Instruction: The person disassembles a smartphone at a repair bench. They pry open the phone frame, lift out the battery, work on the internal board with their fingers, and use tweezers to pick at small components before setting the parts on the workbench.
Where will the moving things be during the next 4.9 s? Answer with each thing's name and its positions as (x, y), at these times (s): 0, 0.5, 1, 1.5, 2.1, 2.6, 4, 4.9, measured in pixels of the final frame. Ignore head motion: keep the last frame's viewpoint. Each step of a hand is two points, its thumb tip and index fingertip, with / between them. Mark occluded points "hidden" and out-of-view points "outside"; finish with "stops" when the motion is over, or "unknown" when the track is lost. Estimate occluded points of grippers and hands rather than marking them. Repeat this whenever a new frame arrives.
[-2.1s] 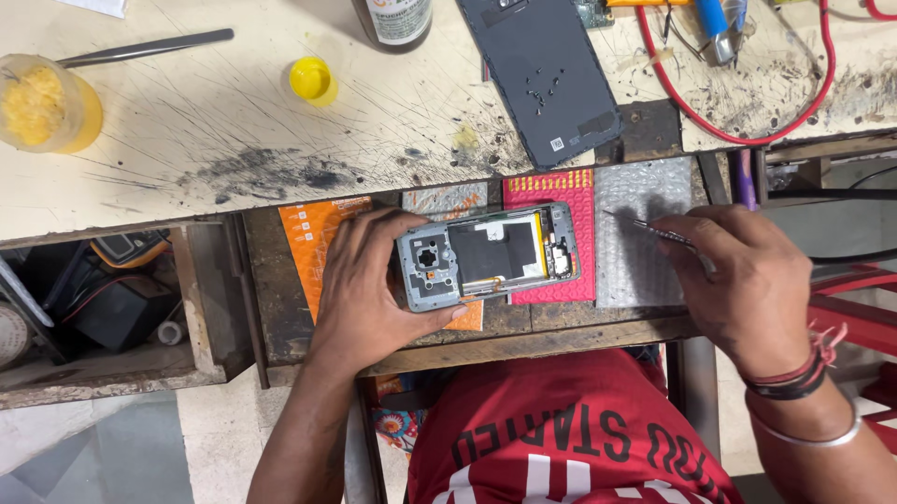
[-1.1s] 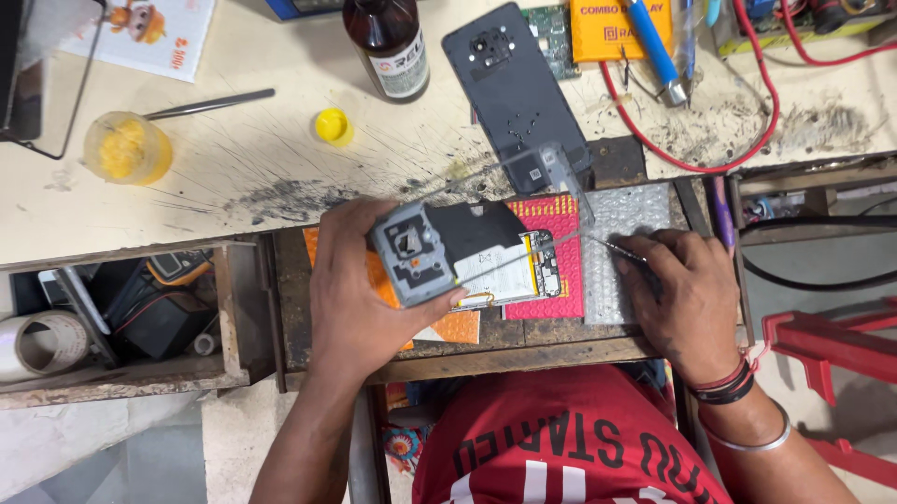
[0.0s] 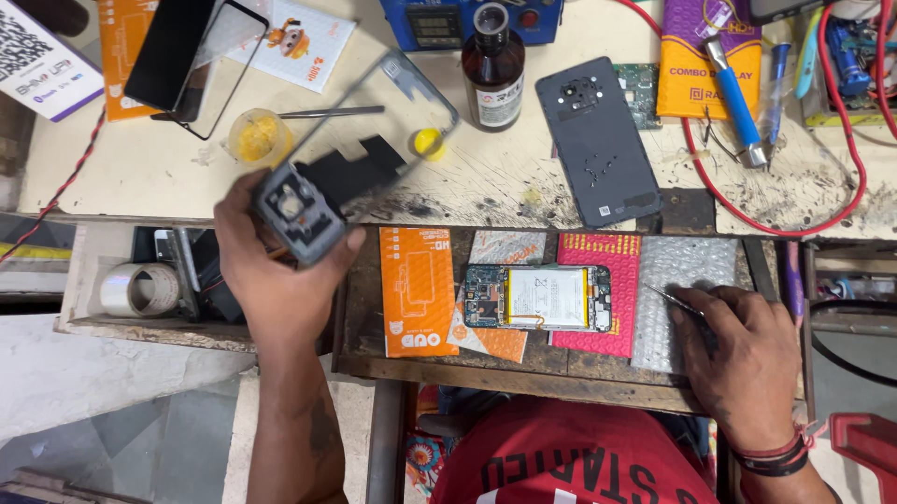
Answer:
grey phone mid-frame: (357, 158) (283, 55) (331, 41) (340, 110) stops
opened smartphone body: (537, 297) (537, 297) (537, 297) (537, 297) (558, 300) (566, 309) (561, 312) (556, 307)
phone battery with yellow edges: (545, 297) (545, 297) (545, 297) (545, 297) (565, 301) (573, 310) (580, 317) (656, 264)
phone motherboard: (482, 295) (482, 295) (482, 295) (482, 295) hidden hidden (516, 305) (508, 303)
slim metal screwdriver: (687, 307) (683, 306) (691, 306) (700, 310) (715, 309) (729, 309) stops
left hand: (361, 237)/(265, 179) (314, 108)/(211, 82) (339, 92)/(257, 54) (504, 291)/(492, 253) (535, 345)/(547, 266) (536, 353)/(560, 275) (523, 341)/(540, 263) (533, 341)/(537, 256)
right hand: (681, 317)/(685, 293) (680, 317)/(687, 295) (686, 317)/(693, 294) (694, 322)/(703, 303) (647, 323)/(652, 286) (636, 319)/(637, 279) (602, 300)/(608, 292) (681, 278)/(715, 239)

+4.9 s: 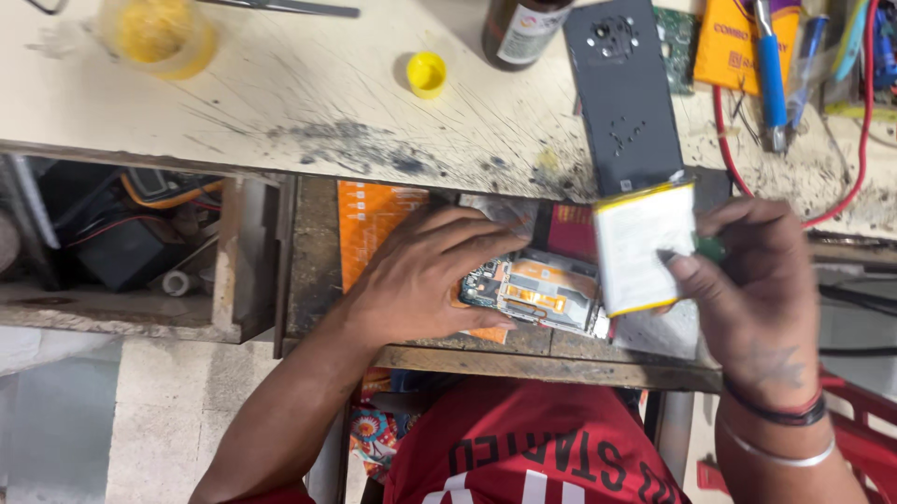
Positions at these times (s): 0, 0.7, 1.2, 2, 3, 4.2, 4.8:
opened smartphone body: (540, 291) (532, 281) (531, 286) (503, 274) (496, 268) (531, 284) (532, 286)
phone battery with yellow edges: (646, 249) outside hidden hidden hidden outside outside
phone motherboard: (482, 283) (477, 265) (474, 269) (480, 283) (469, 285) (475, 269) (472, 271)
left hand: (505, 325)/(521, 230) outside unknown
right hand: (671, 266)/(712, 228) (607, 295)/(622, 260) (608, 315)/(612, 299) (537, 315)/(499, 297) (510, 317)/(494, 305) (569, 311)/(580, 272) (582, 318)/(585, 294)

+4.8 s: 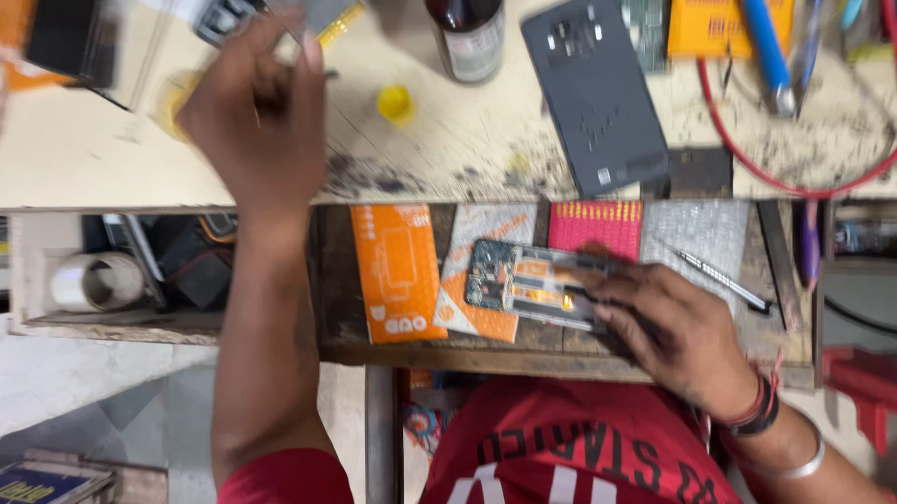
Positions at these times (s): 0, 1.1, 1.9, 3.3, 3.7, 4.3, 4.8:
left hand: (322, 53)/(307, 52) (493, 261)/(505, 231) (490, 263)/(497, 218) (501, 282)/(510, 223) (491, 326)/(508, 235) (491, 321)/(497, 243) (485, 332)/(482, 240)
right hand: (600, 314)/(600, 288) (557, 284)/(513, 271) (543, 275)/(500, 263) (555, 301)/(521, 284) (567, 286)/(566, 261) (696, 296)/(711, 264) (694, 298)/(708, 261)

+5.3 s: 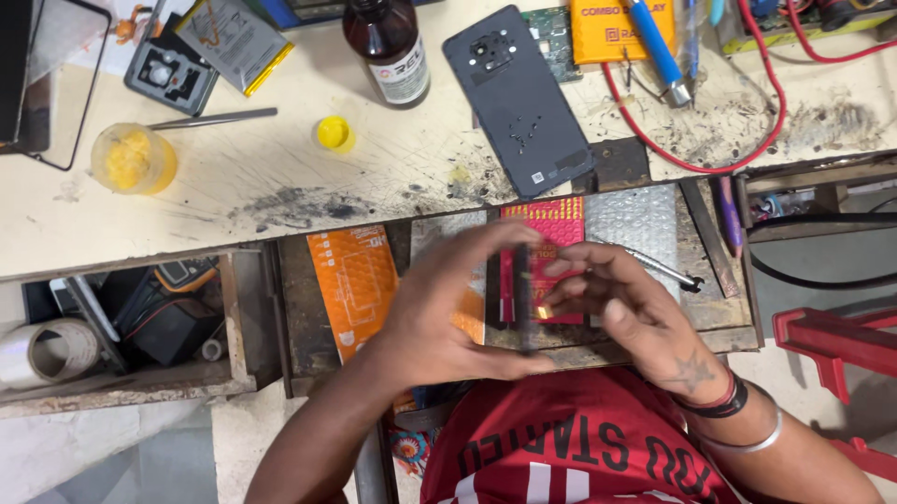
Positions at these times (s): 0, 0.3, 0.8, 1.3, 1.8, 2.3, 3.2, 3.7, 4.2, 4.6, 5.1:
opened smartphone body: (523, 297) (629, 312) (546, 243) (524, 287) (532, 291) stops
phone motherboard: hidden hidden hidden (529, 248) (541, 245) (542, 241) (546, 242) (547, 241) (548, 242) (552, 245) (583, 251)
left hand: (542, 372)/(519, 232) (655, 377)/(668, 235) (540, 285)/(558, 196) (477, 231)/(568, 200) (491, 229)/(568, 200) (497, 226)/(569, 199) (504, 225)/(570, 201) (502, 226)/(568, 200) (509, 225)/(572, 202) stops
right hand: (612, 306)/(567, 253) (729, 293)/(623, 256) (623, 294)/(589, 264) (562, 263)/(582, 226) (566, 262)/(593, 228) (568, 257)/(593, 225) (574, 264)/(590, 230) (569, 266)/(582, 243) (572, 266)/(577, 239) (574, 268)/(579, 236) (582, 263)/(595, 248)

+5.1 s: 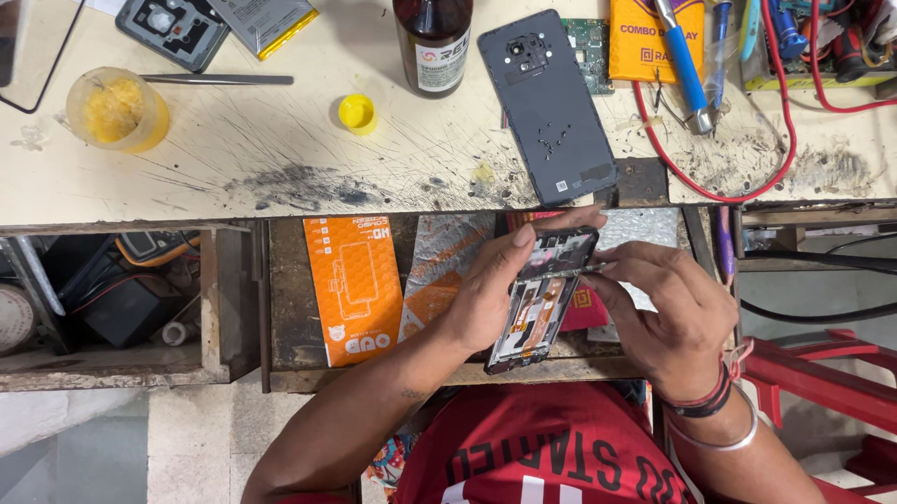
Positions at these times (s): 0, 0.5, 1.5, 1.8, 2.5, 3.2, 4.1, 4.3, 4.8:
opened smartphone body: (540, 300) (540, 293) (536, 291) (519, 284) (514, 287) (555, 310) stops
phone motherboard: (594, 266) (617, 256) (656, 263) (574, 327) (588, 260) (541, 245) stops
left hand: (525, 228)/(586, 213) (508, 216)/(582, 208) (480, 223)/(558, 205) (444, 244)/(490, 209) (442, 272)/(446, 236) (528, 262)/(538, 251) (538, 271)/(542, 251) (540, 273)/(542, 256) (543, 267)/(521, 269)
right hand: (590, 277)/(609, 264) (607, 274)/(622, 258) (643, 287)/(648, 273) (584, 330)/(578, 321) (597, 285)/(597, 266) (569, 250)/(577, 228) (551, 259)/(566, 242) stops

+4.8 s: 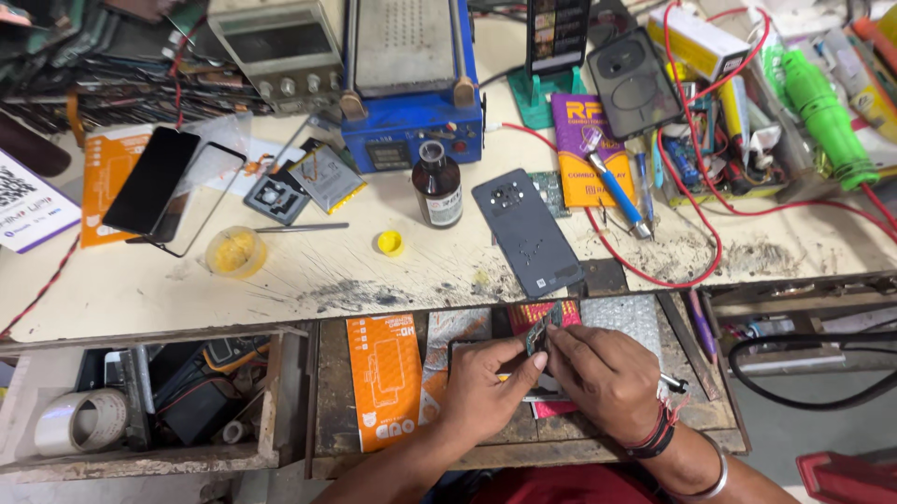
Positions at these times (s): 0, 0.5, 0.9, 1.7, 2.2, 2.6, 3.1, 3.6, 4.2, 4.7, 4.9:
left hand: (543, 356)/(527, 360) (538, 350)/(543, 337) (536, 350)/(546, 335) (532, 350)/(537, 336) (477, 320)/(476, 298) (287, 198)/(279, 176) (272, 177)/(266, 166) (541, 349)/(538, 310) (542, 351)/(542, 336) (544, 352)/(540, 341) (544, 352)/(544, 334)
right hand: (550, 347)/(554, 328) (553, 341)/(558, 323) (550, 341)/(553, 323) (546, 362)/(556, 323) (562, 357)/(590, 322) (561, 358)/(589, 320) (558, 357)/(585, 319) (554, 360)/(573, 322) (561, 343)/(566, 329) stops

